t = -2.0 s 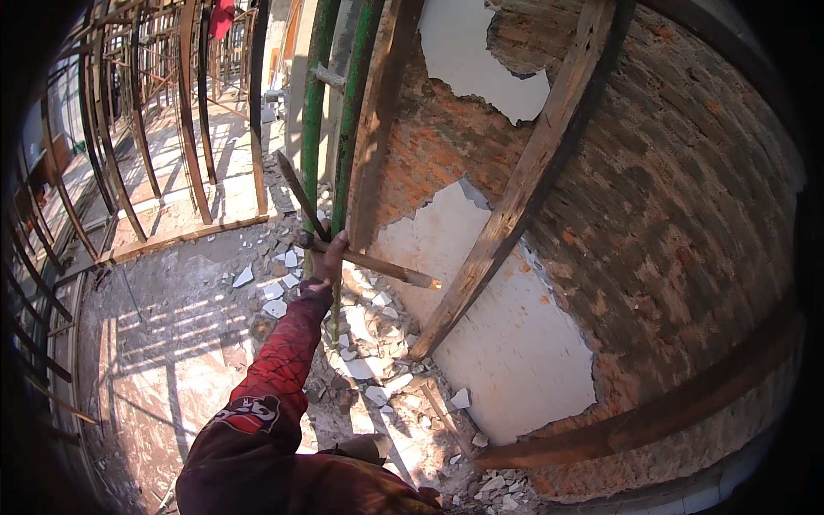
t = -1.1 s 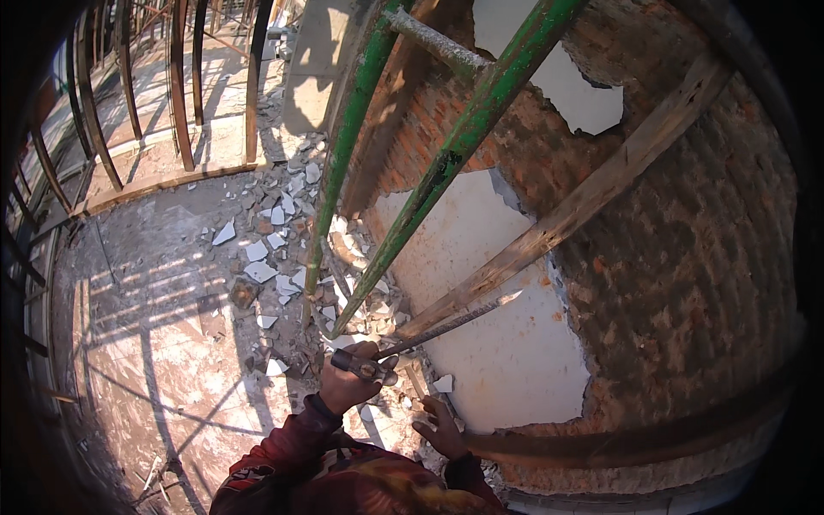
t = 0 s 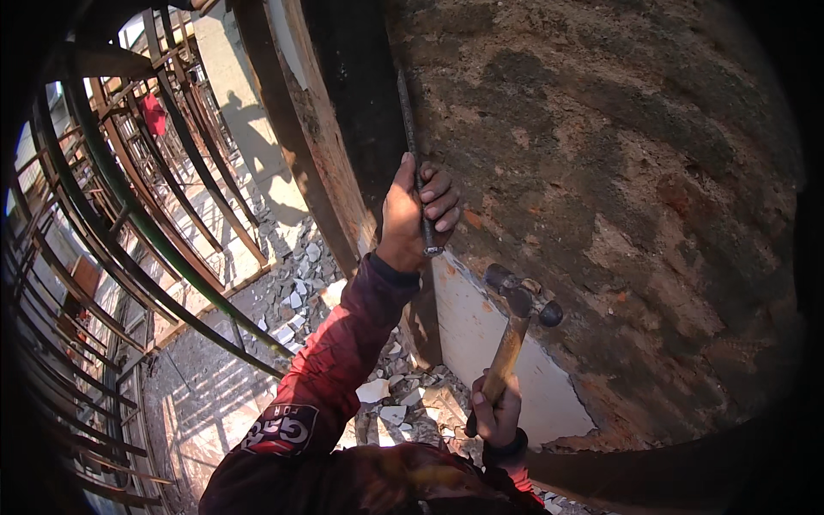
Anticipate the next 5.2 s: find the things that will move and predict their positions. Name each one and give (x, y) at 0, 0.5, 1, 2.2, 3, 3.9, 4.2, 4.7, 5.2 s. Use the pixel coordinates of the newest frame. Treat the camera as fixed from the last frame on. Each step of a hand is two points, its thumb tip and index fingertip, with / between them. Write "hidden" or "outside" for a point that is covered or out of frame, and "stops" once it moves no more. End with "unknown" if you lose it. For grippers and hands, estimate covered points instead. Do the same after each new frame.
ball-peen hammer with wooden handle: (507, 350) (507, 323) (572, 345) (601, 309) (558, 260) (539, 307) (494, 316) (462, 327) (476, 345)
long steel chisel: (415, 161) (429, 138) (424, 123) (435, 124) (454, 110) (384, 190) (330, 191) (365, 149) (291, 220)
left hand: (409, 158)/(425, 179) (414, 104)/(427, 119) (416, 99)/(428, 114) (409, 92)/(432, 101) (419, 74)/(442, 86) (399, 279)/(400, 260) (340, 226)/(343, 228) (360, 182)/(372, 197) (305, 225)/(320, 233)
right hand: (477, 392)/(482, 383) (499, 361)/(502, 351) (527, 310)/(534, 277) (556, 326)/(523, 285) (547, 290)/(510, 279) (538, 323)/(504, 330) (479, 347)/(471, 350) (450, 355)/(448, 362) (466, 379)/(458, 389)

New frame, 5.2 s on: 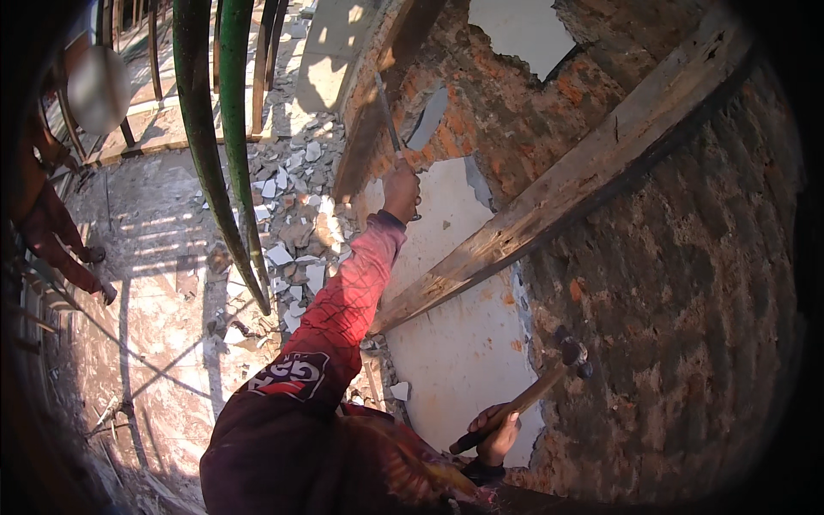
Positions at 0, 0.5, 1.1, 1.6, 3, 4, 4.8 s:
ball-peen hammer with wooden handle: (534, 390) (509, 377) (498, 387) (509, 367) (548, 282) (601, 239) (609, 252)
long steel chisel: (394, 142) (481, 255) (529, 193) (551, 121) (560, 111) (604, 124) (608, 122)
left hand: (406, 160)/(417, 181) (464, 285)/(459, 313) (522, 189)/(521, 220) (544, 124)/(542, 147) (557, 99)/(568, 122) (601, 103)/(602, 122) (598, 97)/(605, 113)
right hand: (520, 416)/(493, 415) (499, 396)/(477, 397) (486, 415)/(469, 416) (498, 399)/(473, 401) (513, 299)/(502, 270) (583, 271)/(550, 250) (574, 278)/(558, 255)

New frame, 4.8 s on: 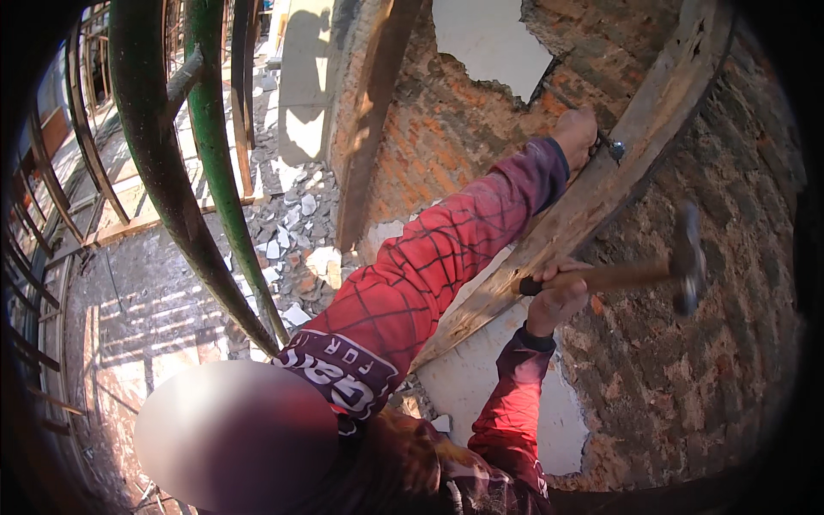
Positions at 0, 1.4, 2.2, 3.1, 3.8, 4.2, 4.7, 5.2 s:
ball-peen hammer with wooden handle: (621, 277) (577, 235) (589, 403) (567, 362) (657, 434) (684, 371) (677, 378) (634, 421)
long steel chisel: (592, 131) (583, 127) (514, 141) (520, 154) (560, 133) stops
left hand: (578, 107)/(589, 123) (579, 103)/(587, 121) (507, 164)/(495, 174) (518, 151)/(521, 171) (561, 124)/(569, 131) (557, 125)/(565, 131) (554, 122)/(565, 127) (561, 126)/(570, 130)
right hand: (592, 311)/(573, 288) (576, 281)/(546, 276) (574, 411)/(545, 403) (543, 393)/(523, 367) (633, 446)/(655, 367) (652, 401)/(630, 341) (633, 395)/(614, 332) (603, 427)/(612, 342)

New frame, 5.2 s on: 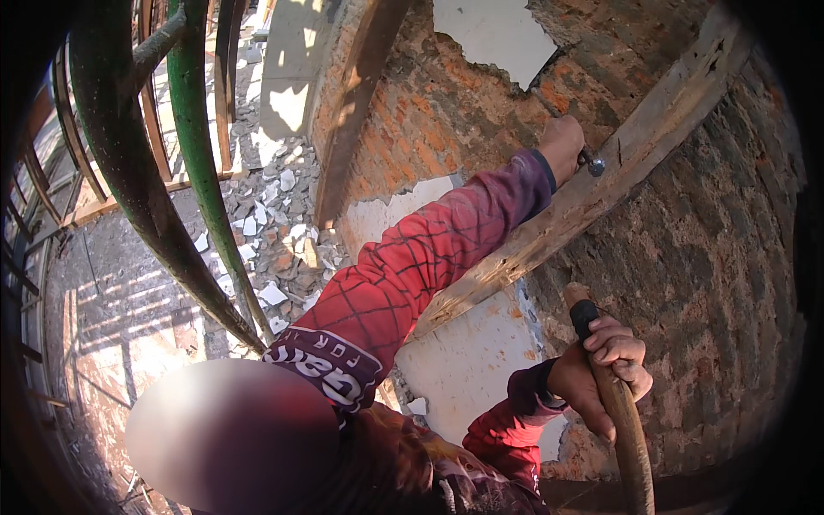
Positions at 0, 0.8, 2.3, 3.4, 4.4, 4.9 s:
ball-peen hammer with wooden handle: (627, 431) (579, 367) (542, 353) (640, 440) (668, 449) (655, 425)
long steel chisel: (566, 134) (559, 137) (569, 121) (604, 121) (612, 114) (618, 115)
left hand: (572, 126)/(581, 130) (560, 164)/(563, 157) (578, 101)/(578, 118) (605, 101)/(610, 119) (609, 91)/(615, 110) (605, 91)/(616, 110)
right hand: (597, 434)/(612, 351) (548, 393)/(525, 373) (529, 382)/(500, 369) (610, 479)/(666, 412) (668, 365)/(642, 306) (640, 404)/(647, 330)

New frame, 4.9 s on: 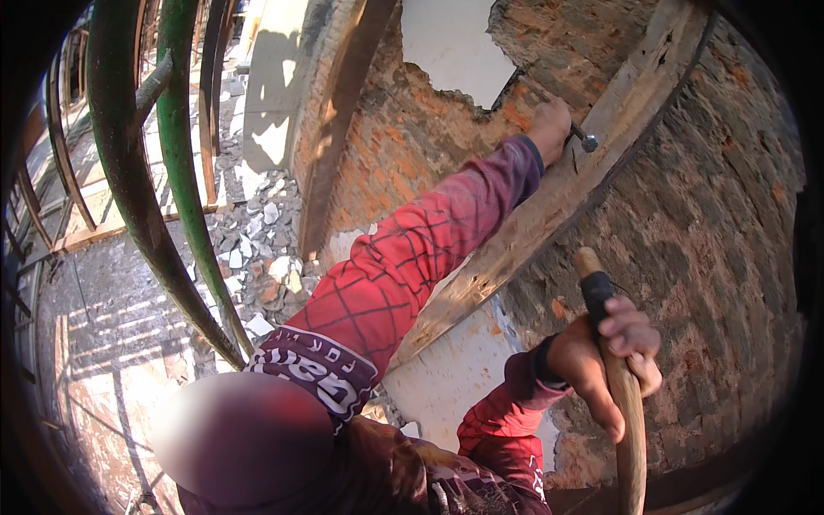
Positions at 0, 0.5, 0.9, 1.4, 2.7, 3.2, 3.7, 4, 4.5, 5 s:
ball-peen hammer with wooden handle: (626, 406) (596, 285) (578, 354) (604, 320) (525, 377) (416, 437) (409, 469) (410, 492) outside outside
long steel chisel: (561, 120) (558, 118) (556, 117) (557, 110) (363, 198) (291, 425) (263, 415) (265, 420) (284, 437) (303, 453)
left hand: (546, 99)/(559, 115) (550, 95)/(560, 111) (559, 113)/(559, 117) (554, 97)/(563, 108) (369, 193)/(365, 211) (303, 422)/(302, 426) (260, 426)/(258, 427) (266, 435)/(266, 437) (291, 459)/(294, 461) (302, 462)/(305, 463)
right hand: (606, 388)/(602, 317) (565, 312)/(546, 281) (556, 361)/(524, 329) (590, 335)/(569, 294) (492, 375)/(485, 379) (431, 412)/(430, 420) (419, 446)/(416, 455) (422, 471)/(421, 477) outside outside

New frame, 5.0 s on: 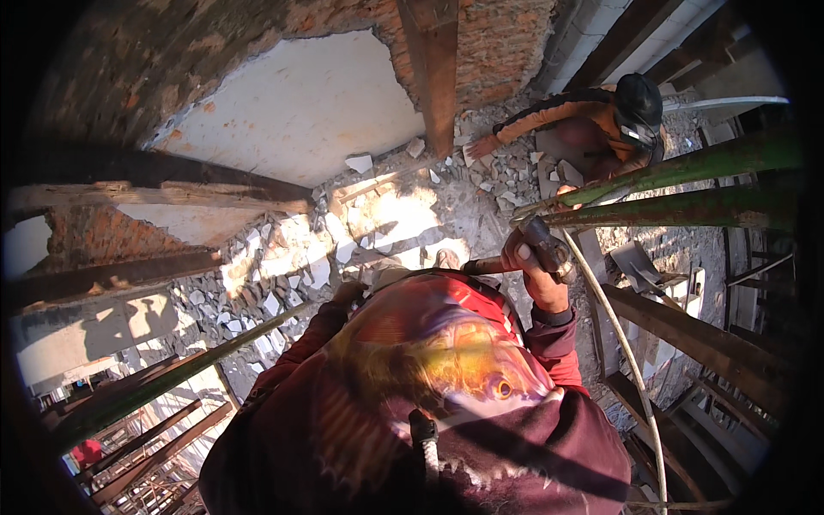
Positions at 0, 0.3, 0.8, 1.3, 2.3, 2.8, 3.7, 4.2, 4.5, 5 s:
ball-peen hammer with wooden handle: (505, 263) (599, 256) (584, 208) (586, 204) (588, 215) (594, 202) (587, 214) stops
left hand: (366, 289)/(370, 284) (370, 289)/(375, 286) (369, 308)/(369, 303) (377, 310)/(375, 313) (378, 316)/(375, 314) (383, 310)/(384, 303) (381, 314)/(379, 305) (380, 314)/(381, 306) (380, 309)/(382, 306) (378, 307)/(381, 307)
right hand: (521, 250)/(517, 254) (677, 316)/(653, 271) (716, 292)/(696, 163) (709, 287)/(693, 165) (668, 235)/(672, 175) (652, 201)/(648, 172) (665, 216)/(659, 169) (671, 213)/(660, 171) (671, 219)/(661, 168) (671, 226)/(674, 160)

